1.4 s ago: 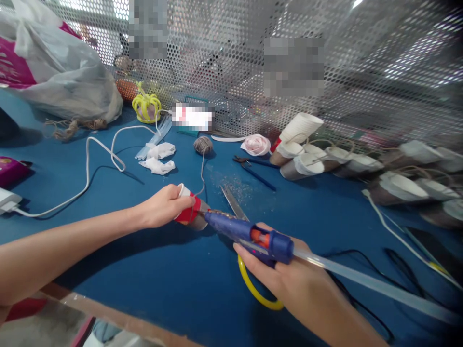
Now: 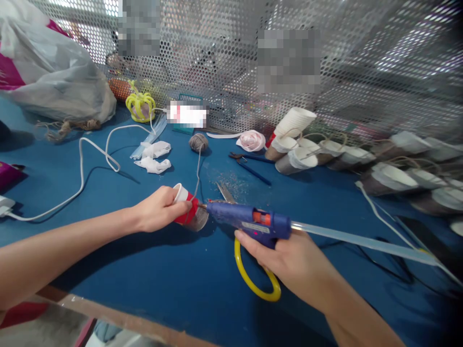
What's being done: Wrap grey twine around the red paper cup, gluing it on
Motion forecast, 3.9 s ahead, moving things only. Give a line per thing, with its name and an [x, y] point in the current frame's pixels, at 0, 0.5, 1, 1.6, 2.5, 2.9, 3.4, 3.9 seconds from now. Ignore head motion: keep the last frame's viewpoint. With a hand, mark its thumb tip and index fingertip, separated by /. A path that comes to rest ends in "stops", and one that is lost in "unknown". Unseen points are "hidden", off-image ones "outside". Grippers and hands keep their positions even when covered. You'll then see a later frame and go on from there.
red paper cup: [190, 209] [190, 208] [188, 205] [190, 209] [195, 213] [198, 220] [191, 216] [198, 227]
blue hot glue gun: [250, 221] [248, 221] [237, 241] [241, 211] [261, 186] [272, 194] hidden hidden
grey twine: [198, 173] [198, 173] [198, 173] [198, 173] [198, 173] [204, 179] [225, 192] [221, 191]
left hand: [189, 204]/[180, 216] [191, 202]/[182, 215] [191, 198]/[186, 208] [190, 202]/[180, 214] [195, 209]/[178, 224] [196, 221]/[179, 230] [192, 202]/[188, 210] [200, 220]/[189, 231]
right hand: [238, 231]/[243, 249] [242, 230]/[241, 237] [235, 246]/[238, 253] [234, 221]/[238, 230] [262, 185]/[263, 190] [195, 189]/[194, 196] [226, 179]/[226, 189] [219, 178]/[222, 190]

